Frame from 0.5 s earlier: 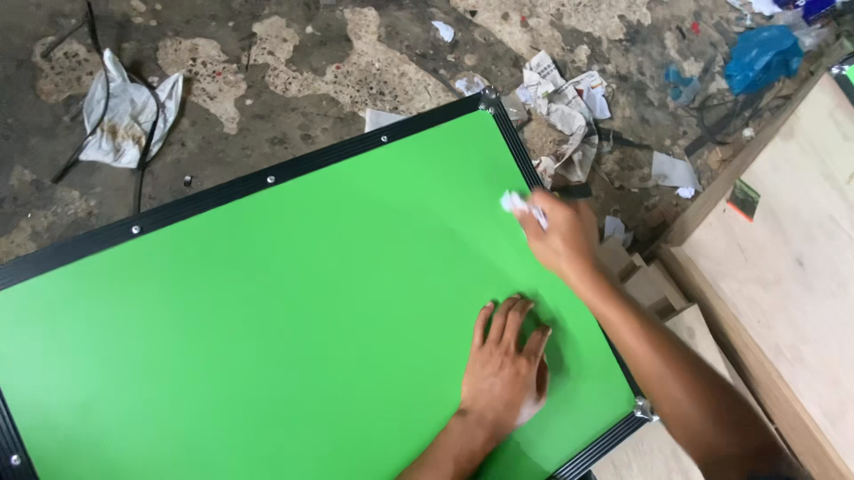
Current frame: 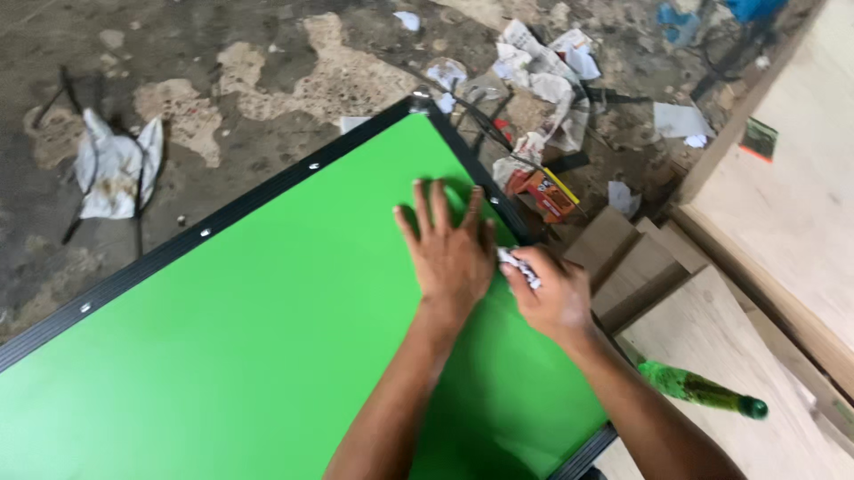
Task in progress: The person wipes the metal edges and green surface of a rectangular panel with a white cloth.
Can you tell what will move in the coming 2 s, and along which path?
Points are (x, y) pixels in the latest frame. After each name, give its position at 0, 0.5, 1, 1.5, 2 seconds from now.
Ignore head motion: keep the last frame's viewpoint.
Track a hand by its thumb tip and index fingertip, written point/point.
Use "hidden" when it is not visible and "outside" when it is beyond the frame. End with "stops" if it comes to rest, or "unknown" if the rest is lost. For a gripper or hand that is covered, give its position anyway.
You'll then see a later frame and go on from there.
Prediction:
crumpled white cloth: (518, 267) (510, 266) (513, 263) (515, 265) (503, 236)
left hand: (492, 229)/(479, 196) (484, 236)/(468, 203) (485, 236)/(475, 205) (492, 216)/(483, 188) (473, 233)/(475, 211)
right hand: (506, 265)/(513, 254) (498, 266)/(503, 255) (502, 265)/(508, 251) (506, 264)/(513, 251) (503, 237)/(501, 228)

